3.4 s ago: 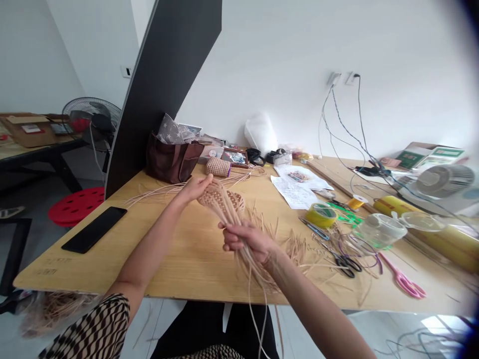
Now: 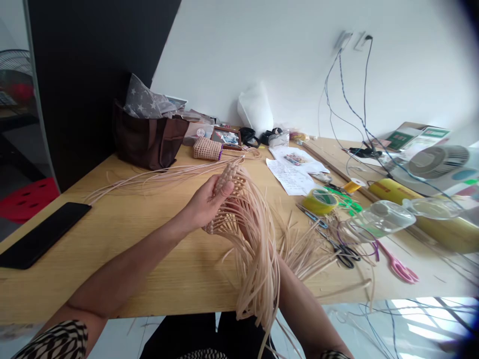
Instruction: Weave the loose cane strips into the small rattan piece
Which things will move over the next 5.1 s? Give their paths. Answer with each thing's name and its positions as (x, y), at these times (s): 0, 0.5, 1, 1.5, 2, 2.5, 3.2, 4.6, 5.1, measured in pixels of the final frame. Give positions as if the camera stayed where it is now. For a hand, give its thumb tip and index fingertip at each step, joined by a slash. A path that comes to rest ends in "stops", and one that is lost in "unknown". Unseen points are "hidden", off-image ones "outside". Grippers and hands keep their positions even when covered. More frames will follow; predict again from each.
partly woven rattan piece with long loose cane strands: (227, 199) (221, 198) (220, 182) (232, 179) (233, 182) (239, 185) (243, 185) (236, 190) (229, 191)
left hand: (233, 182)/(234, 183) (226, 173)/(232, 177) unknown

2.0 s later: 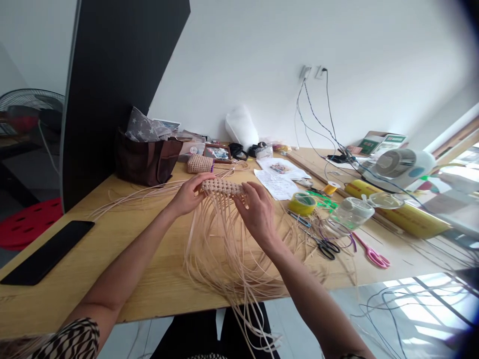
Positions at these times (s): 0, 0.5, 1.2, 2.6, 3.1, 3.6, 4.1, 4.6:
left hand: (213, 193)/(217, 179) (211, 191)/(213, 182) (209, 204)/(214, 174) (203, 181)/(206, 183) (203, 176)/(207, 182) stops
right hand: (238, 198)/(239, 184) (235, 205)/(250, 180) (243, 206)/(253, 183) (252, 195)/(244, 190) (248, 195)/(237, 196) (235, 204)/(231, 204) (242, 196)/(237, 191) (246, 196)/(238, 196)

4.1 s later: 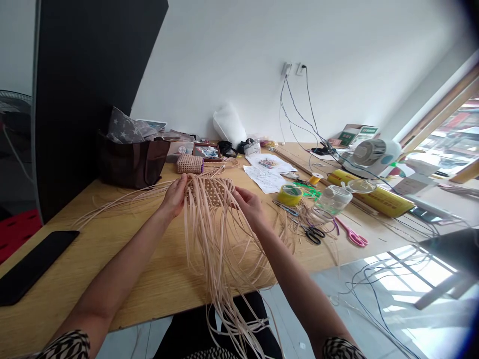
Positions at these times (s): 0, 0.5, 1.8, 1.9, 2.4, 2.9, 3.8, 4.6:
partly woven rattan piece with long loose cane strands: (210, 192) (210, 196) (176, 192) (180, 195) (195, 239) (201, 239) (203, 231) (205, 227)
right hand: (232, 192)/(227, 188) (235, 192)/(228, 192) (293, 261)/(243, 277) (321, 247)/(257, 248) (248, 151)/(232, 167) (246, 210)/(246, 224) (220, 228)/(223, 223) (224, 225)/(227, 213)

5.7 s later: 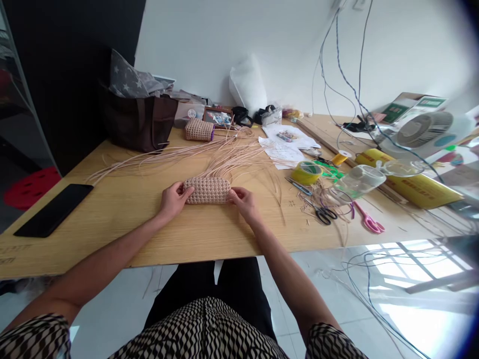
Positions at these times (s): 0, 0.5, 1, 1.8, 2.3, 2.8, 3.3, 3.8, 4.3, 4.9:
partly woven rattan piece with long loose cane strands: (207, 190) (211, 191) (211, 193) (210, 193) (209, 193) (211, 198) (213, 206) (217, 205) (216, 205) (213, 205)
left hand: (194, 188)/(189, 188) (196, 193)/(192, 186) (199, 198)/(194, 182) (193, 193)/(194, 187) (190, 192)/(192, 183) (190, 196)/(190, 192) (197, 218)/(190, 215) (200, 218)/(192, 218) (199, 211)/(195, 214) (198, 203)/(191, 211)
right hand: (229, 191)/(228, 191) (228, 193)/(229, 188) (229, 192)/(228, 186) (227, 197)/(228, 188) (224, 200)/(226, 190) (234, 189)/(231, 187) (231, 194)/(231, 183) (236, 191)/(237, 181) (235, 190)/(237, 181) (231, 190)/(234, 183)

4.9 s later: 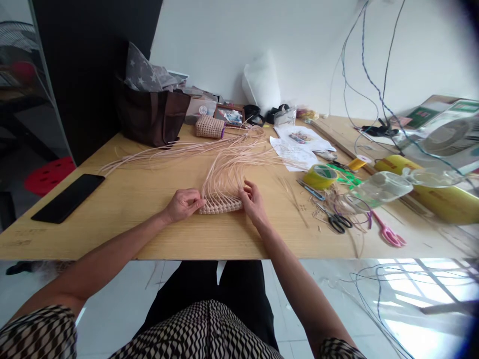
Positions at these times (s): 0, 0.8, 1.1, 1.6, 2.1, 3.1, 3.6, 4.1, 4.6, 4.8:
partly woven rattan piece with long loose cane strands: (221, 203) (214, 208) (211, 204) stops
left hand: (206, 200)/(198, 208) (210, 199)/(210, 193) (210, 195)/(206, 191) (208, 195)/(206, 191) (211, 193)/(207, 188) (215, 194)/(212, 185) (215, 192)/(211, 185) stops
right hand: (240, 190)/(243, 182) (222, 195)/(230, 176) (228, 184)/(233, 167) (223, 192)/(223, 195) (222, 192)/(219, 185) (216, 194)/(212, 183) (213, 194)/(211, 184) stops

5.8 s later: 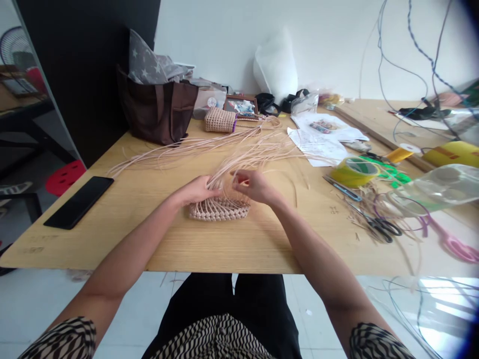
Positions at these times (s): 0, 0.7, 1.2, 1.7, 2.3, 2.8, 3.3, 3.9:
partly woven rattan piece with long loose cane strands: (219, 207) (224, 200) (220, 203) (220, 198) (223, 187) (235, 196) stops
left hand: (224, 196)/(222, 190) (215, 183)/(211, 174) (219, 191)/(214, 179) (208, 167)/(207, 164) (209, 171)/(210, 177) (173, 164)/(174, 161) (182, 150)/(183, 151) (218, 146)/(218, 144)
right hand: (234, 185)/(230, 178) (250, 175)/(251, 183) (229, 193)/(230, 186) (255, 166)/(260, 163) (234, 188)/(237, 181) (260, 165)/(259, 178) (270, 161)/(266, 176) (266, 163)/(265, 179)

